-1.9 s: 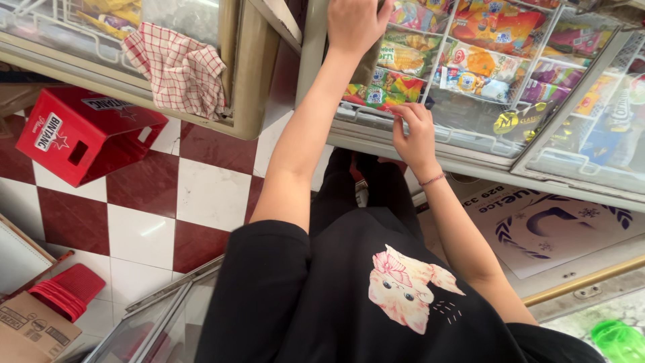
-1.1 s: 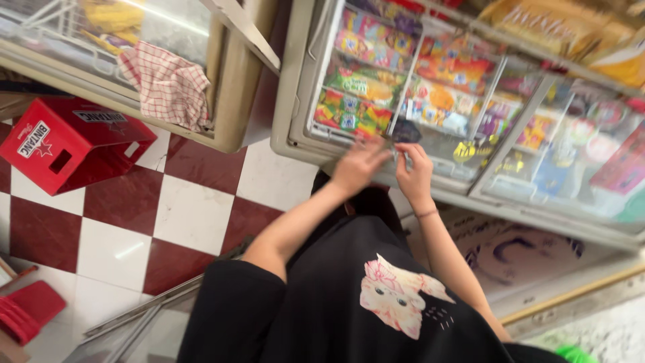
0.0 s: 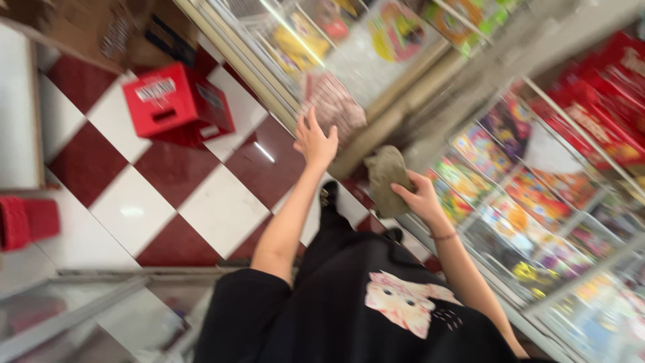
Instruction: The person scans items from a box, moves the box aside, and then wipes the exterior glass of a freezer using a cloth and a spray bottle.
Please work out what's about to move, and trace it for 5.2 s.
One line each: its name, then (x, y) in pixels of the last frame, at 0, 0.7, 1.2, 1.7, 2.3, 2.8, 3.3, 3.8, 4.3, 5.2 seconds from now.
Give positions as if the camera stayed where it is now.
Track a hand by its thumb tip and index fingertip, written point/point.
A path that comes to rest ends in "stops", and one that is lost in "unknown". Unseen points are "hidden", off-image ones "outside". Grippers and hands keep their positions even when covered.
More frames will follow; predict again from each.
olive green cloth: (388, 182) (354, 82) stops
red and white checkered cloth: (334, 104) (289, 94) (336, 121) (423, 177) (486, 165) (514, 191) (405, 188) (468, 137) (426, 190) (536, 177)
left hand: (337, 130)/(313, 109) (283, 111)/(273, 99) (327, 134)/(313, 88) (411, 210)/(428, 179) (472, 188)/(491, 168) (506, 220)/(526, 196) (393, 210)/(410, 191) (468, 149)/(482, 123) (409, 209)/(434, 190) (529, 192)/(538, 176)
right hand: (393, 187)/(390, 177) (352, 76)/(358, 59) (342, 121)/(343, 104) (444, 211)/(452, 193) (489, 234)/(493, 224) (492, 251)/(497, 239) (474, 238)/(475, 225) (448, 239)/(448, 225) (447, 244)/(447, 230) (532, 313)/(546, 313)

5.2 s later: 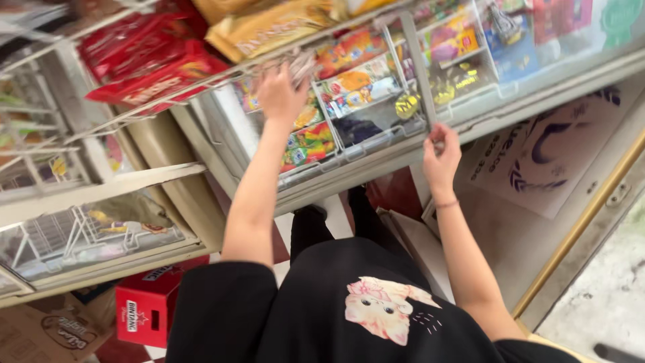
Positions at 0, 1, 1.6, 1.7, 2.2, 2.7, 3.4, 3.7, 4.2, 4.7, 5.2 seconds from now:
red and white checkered cloth: (287, 73) (394, 120) (334, 172) (296, 188) (385, 152) (281, 196) (418, 114) (448, 86) (537, 61) (595, 10) outside
left hand: (302, 85)/(290, 66) (395, 133)/(419, 119) (331, 184)/(350, 170) (293, 201)/(308, 182) (386, 168)/(395, 153) (290, 212)/(288, 194) (413, 137)/(426, 110) (452, 106)/(474, 73) (528, 83)/(567, 57) (583, 31)/outside outside
right hand: (428, 139)/(434, 127) (470, 135)/(480, 120) (438, 128)/(444, 115) (426, 127)/(428, 112) (400, 144)/(395, 131) (344, 163)/(335, 153) (448, 145)/(454, 131) (519, 123)/(530, 111) (589, 95)/(627, 81) (607, 79)/(641, 69) (610, 86)/(641, 76)

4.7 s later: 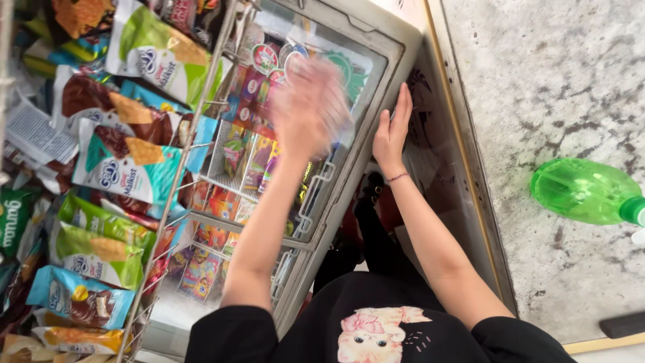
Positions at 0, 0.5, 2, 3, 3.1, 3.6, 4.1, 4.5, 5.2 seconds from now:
red and white checkered cloth: (314, 99) (303, 44) (359, 141) (264, 344) (257, 353) (256, 305) (258, 302) (190, 348) (190, 313)
left hand: (326, 111)/(322, 73) (329, 49)/(297, 19) (374, 160)/(378, 139) (279, 349)/(272, 340) (274, 357)/(264, 345) (263, 302)/(252, 293) (278, 302)/(261, 298) (203, 336)/(181, 338) (207, 309)/(196, 298)
right hand: (388, 110)/(404, 83) (394, 115)/(409, 89) (386, 182)/(392, 159) (298, 278)/(288, 265) (298, 279)/(288, 266) (297, 278)/(284, 267) (279, 302)/(261, 294) (267, 312)/(250, 306) (270, 323)/(255, 313)

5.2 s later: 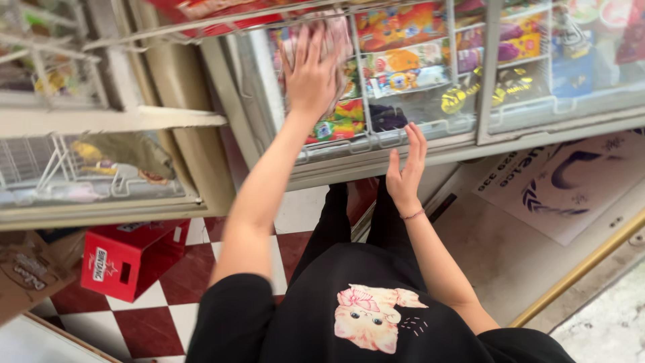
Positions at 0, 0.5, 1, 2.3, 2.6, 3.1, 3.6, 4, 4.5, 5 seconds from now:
olive green cloth: (136, 151) (136, 151) (136, 151) (136, 151) (136, 151) (136, 151) (136, 151) (136, 151) (136, 151) (105, 224)
red and white checkered cloth: (317, 52) (416, 42) (446, 127) outside outside (467, 182) (292, 232) (268, 224) (223, 182) (169, 250)
green spray bottle: hidden hidden hidden outside (525, 162) (374, 213) (289, 277) (265, 282) (283, 269) (209, 291)
left hand: (333, 71)/(347, 48) (421, 55)/(441, 35) (450, 148)/(466, 145) outside outside/(633, 181) (424, 201)/(412, 203) (230, 276)/(239, 277) (232, 292)/(232, 293) (228, 285)/(233, 285) (134, 322)/(141, 318)
right hand: (394, 149)/(405, 126) (506, 137)/(534, 118) (545, 152)/(574, 136) outside outside (476, 155)/(485, 128) (277, 212)/(266, 192) (245, 208)/(226, 184) (185, 174)/(168, 143) (137, 236)/(135, 220)

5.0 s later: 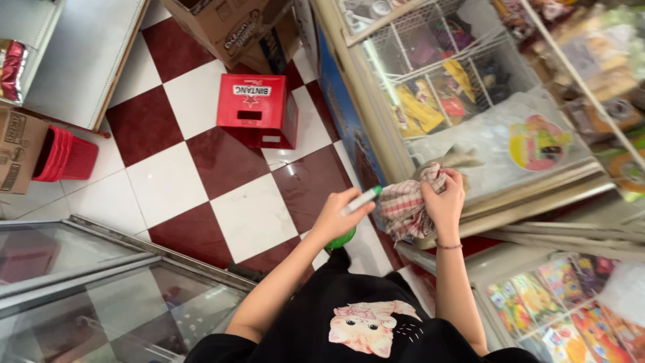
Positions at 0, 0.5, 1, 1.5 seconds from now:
olive green cloth: (451, 166) (260, 137) (138, 67) (44, 9)
red and white checkered cloth: (411, 205) (280, 180) (170, 97) (77, 35)
green spray bottle: (341, 230) (241, 214) (149, 147) (55, 99)
left hand: (372, 205)/(363, 204) (219, 166)/(227, 165) (94, 114)/(113, 115) (9, 79)/(25, 86)
right hand: (426, 182)/(435, 175) (280, 157)/(274, 144) (168, 77)/(158, 65) (76, 16)/(64, 6)

